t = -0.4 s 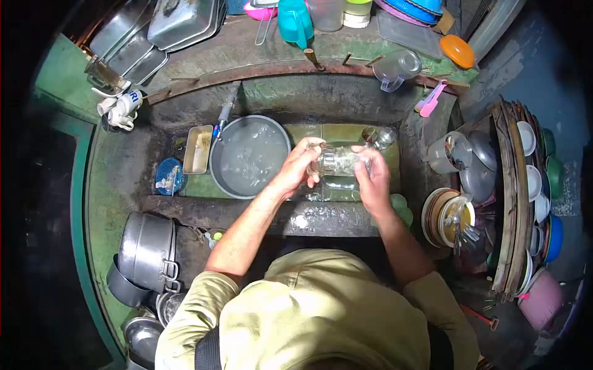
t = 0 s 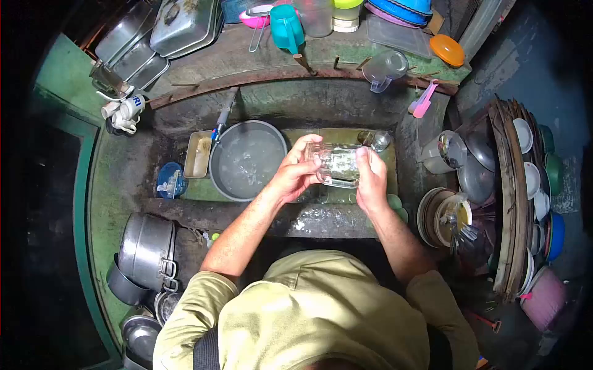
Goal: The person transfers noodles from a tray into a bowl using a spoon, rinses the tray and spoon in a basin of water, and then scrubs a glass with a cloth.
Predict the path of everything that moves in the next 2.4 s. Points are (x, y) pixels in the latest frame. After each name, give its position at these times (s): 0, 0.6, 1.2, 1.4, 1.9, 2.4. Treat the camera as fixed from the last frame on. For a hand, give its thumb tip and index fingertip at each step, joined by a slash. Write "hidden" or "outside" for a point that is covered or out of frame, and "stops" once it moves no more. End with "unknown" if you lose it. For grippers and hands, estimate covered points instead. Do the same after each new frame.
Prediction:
clear glass mug: (337, 164) (323, 161) (304, 155) (300, 153) (292, 169) (278, 167)
small soapy scrubbing cloth: (349, 163) (336, 156) (323, 149) (319, 147) (301, 142) (281, 153)
left hand: (310, 142)/(323, 138) (295, 135)/(310, 143) (300, 162)/(293, 137) (281, 142)/(287, 143) (291, 177)/(301, 156) (265, 157)/(276, 154)
right hand: (354, 155)/(349, 153) (319, 182)/(312, 165) (321, 149)/(311, 147) (325, 146)/(319, 144) (303, 127)/(310, 138) (281, 143)/(286, 139)

